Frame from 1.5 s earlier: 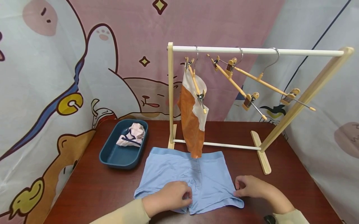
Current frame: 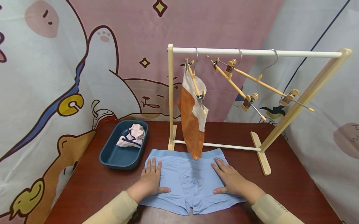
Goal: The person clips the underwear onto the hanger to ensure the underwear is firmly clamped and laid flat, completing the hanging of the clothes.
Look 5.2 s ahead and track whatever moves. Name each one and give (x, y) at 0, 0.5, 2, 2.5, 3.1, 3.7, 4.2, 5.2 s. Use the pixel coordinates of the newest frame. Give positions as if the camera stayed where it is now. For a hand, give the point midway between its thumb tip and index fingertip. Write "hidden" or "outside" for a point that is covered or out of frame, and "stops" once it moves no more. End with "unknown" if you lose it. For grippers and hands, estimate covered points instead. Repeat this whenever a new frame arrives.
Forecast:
left hand: (169, 177) (169, 169) (172, 118) (175, 116) stops

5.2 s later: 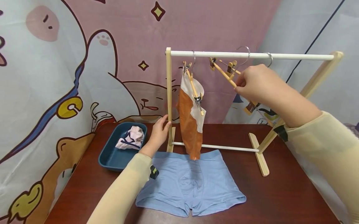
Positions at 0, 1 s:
wooden clip hanger: (237, 87) (235, 143)
right hand: (240, 89) (238, 144)

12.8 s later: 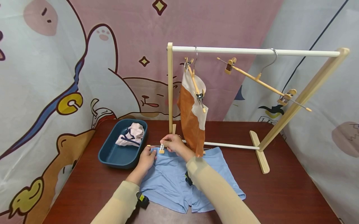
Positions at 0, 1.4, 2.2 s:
left hand: (159, 149) (157, 152) (155, 156)
right hand: (164, 142) (170, 141) (198, 162)

